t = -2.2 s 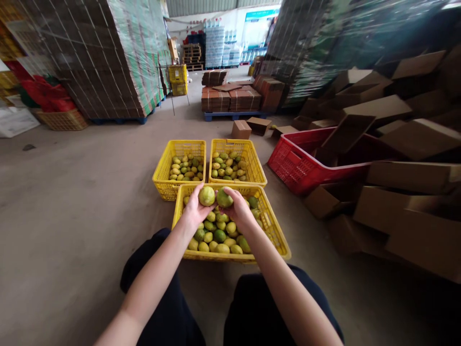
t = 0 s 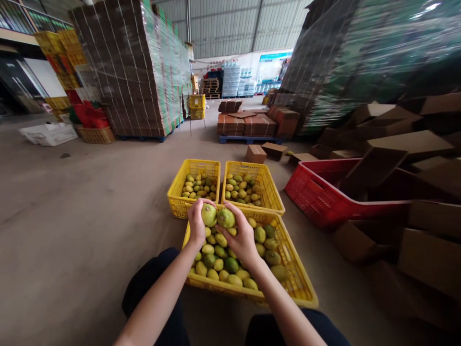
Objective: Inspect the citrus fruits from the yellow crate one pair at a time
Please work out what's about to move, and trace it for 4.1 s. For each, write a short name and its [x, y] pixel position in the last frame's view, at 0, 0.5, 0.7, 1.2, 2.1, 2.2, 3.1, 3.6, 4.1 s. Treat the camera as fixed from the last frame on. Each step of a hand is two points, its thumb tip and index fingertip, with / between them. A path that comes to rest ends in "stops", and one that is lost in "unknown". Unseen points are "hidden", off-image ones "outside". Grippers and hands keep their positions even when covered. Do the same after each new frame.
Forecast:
yellow-green citrus fruit: [208, 214] [210, 215] [209, 212] [216, 214] [214, 225] [214, 224] [211, 214] stops
green citrus fruit: [226, 218] [228, 220] [228, 215] [233, 220] [226, 212] [223, 209] [229, 215] [230, 214] [226, 220]
left hand: [201, 201]/[211, 206] [201, 198]/[212, 205] [202, 198]/[213, 199] [211, 206]/[217, 206] [213, 208]/[223, 209] unknown
right hand: [219, 224]/[224, 206] [220, 224]/[226, 208] [219, 218]/[228, 206] [233, 206]/[230, 215] [208, 231]/[216, 210] [207, 233]/[213, 211] [222, 225]/[232, 205] [221, 224]/[232, 205] [222, 214]/[227, 209]

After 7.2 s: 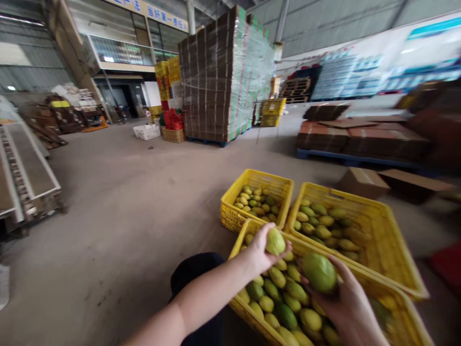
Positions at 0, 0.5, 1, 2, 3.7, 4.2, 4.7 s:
yellow-green citrus fruit: [275, 241] [282, 255] [290, 265] [289, 248] hidden hidden hidden
green citrus fruit: [319, 272] [319, 288] [327, 284] [342, 276] [301, 313] [321, 343] outside
left hand: [270, 223]/[276, 229] [283, 245]/[290, 245] [293, 252]/[301, 255] [282, 230]/[294, 224] [237, 303]/[240, 293] [233, 288]/[236, 278] [234, 288]/[236, 278]
right hand: [318, 258]/[316, 254] [337, 273]/[341, 285] unknown

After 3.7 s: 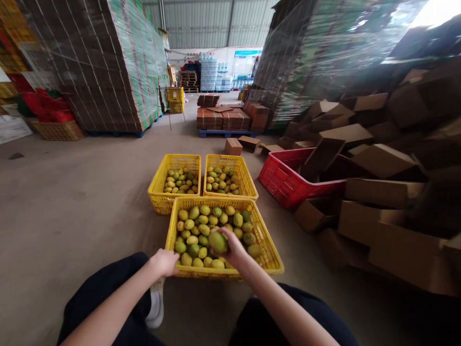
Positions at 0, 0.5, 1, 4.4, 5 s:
green citrus fruit: [218, 242] [230, 251] [240, 260] stops
large bumpy green citrus fruit: [254, 251] [254, 251] hidden [262, 222] [259, 218]
left hand: [179, 270]/[181, 260] [174, 261]/[176, 251] [174, 261]/[175, 251] [209, 214]/[205, 215] [209, 205]/[211, 216]

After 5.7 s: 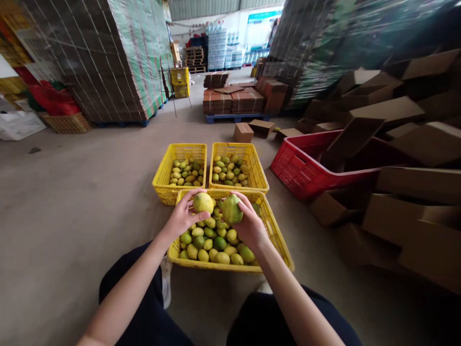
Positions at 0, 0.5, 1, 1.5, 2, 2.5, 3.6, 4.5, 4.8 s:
large bumpy green citrus fruit: [232, 209] [223, 204] [222, 202] [217, 201] [213, 198] [211, 202] [218, 212] [221, 215] [232, 214]
small yellow citrus fruit: [202, 203] [193, 199] [190, 197] [194, 202] [189, 197] [185, 201] [183, 201] [185, 203] [196, 203]
left hand: [211, 214]/[205, 194] [197, 201]/[194, 190] [198, 208]/[189, 189] [201, 214]/[194, 192] [189, 203]/[185, 189] [179, 193]/[189, 193] [178, 196]/[186, 194] [180, 191]/[184, 194] [189, 195]/[195, 193]
right hand: [239, 204]/[234, 193] [227, 196]/[222, 197] [218, 211]/[227, 197] [208, 214]/[222, 193] [210, 210]/[217, 190] [217, 197]/[212, 197] [217, 205]/[212, 202] [218, 201]/[218, 204] [233, 200]/[229, 203]

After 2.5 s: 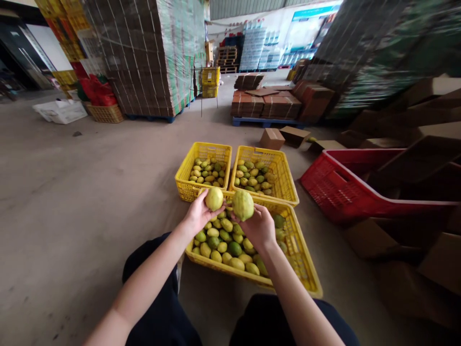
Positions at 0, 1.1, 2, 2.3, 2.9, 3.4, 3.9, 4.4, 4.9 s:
large bumpy green citrus fruit: [243, 205] [246, 217] [250, 220] [261, 221] [268, 225] [251, 211] [241, 206] [253, 199] [241, 199]
small yellow citrus fruit: [214, 199] [210, 199] [213, 202] [222, 203] [223, 202] [223, 201] [216, 199] [220, 193] [222, 198]
left hand: [208, 191]/[218, 192] [205, 193]/[214, 192] [209, 188]/[213, 192] [216, 194]/[223, 193] [222, 193]/[231, 192] [218, 192]/[228, 197] [214, 190]/[223, 195] [228, 202]/[221, 184] [227, 206]/[226, 187]
right hand: [251, 201]/[244, 200] [245, 209]/[241, 205] [249, 205]/[247, 208] [264, 207]/[260, 210] [272, 210]/[265, 208] [255, 205]/[245, 205] [246, 200]/[239, 201] [242, 203]/[256, 190] [231, 205]/[244, 191]

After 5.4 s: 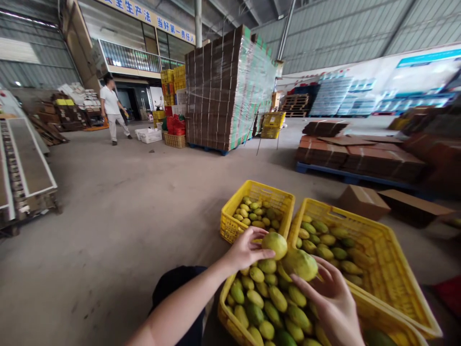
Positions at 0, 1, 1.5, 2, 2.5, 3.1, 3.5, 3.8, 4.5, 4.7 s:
large bumpy green citrus fruit: [300, 265] [311, 284] [309, 273] [329, 286] [334, 306] [333, 293] [335, 288] [333, 294] [331, 303] [337, 310]
small yellow citrus fruit: [274, 246] [280, 259] [280, 256] [295, 266] [300, 282] [298, 271] [302, 265] [296, 266] [282, 261] [276, 259]
left hand: [280, 255]/[270, 234] [290, 262]/[280, 253] [291, 279]/[281, 249] [314, 292]/[301, 258] [297, 256]/[305, 276] [311, 275]/[295, 257] [306, 270]/[294, 248] [298, 255]/[295, 253] [280, 241]/[288, 250] [278, 242]/[279, 248]
right hand: [293, 273]/[306, 257] [300, 280]/[306, 271] [294, 276]/[314, 265] [313, 288]/[336, 277] [339, 292]/[334, 287] [341, 290]/[340, 291] [341, 296]/[344, 280] [349, 291]/[330, 283] [340, 287]/[324, 284] [338, 288]/[334, 290]

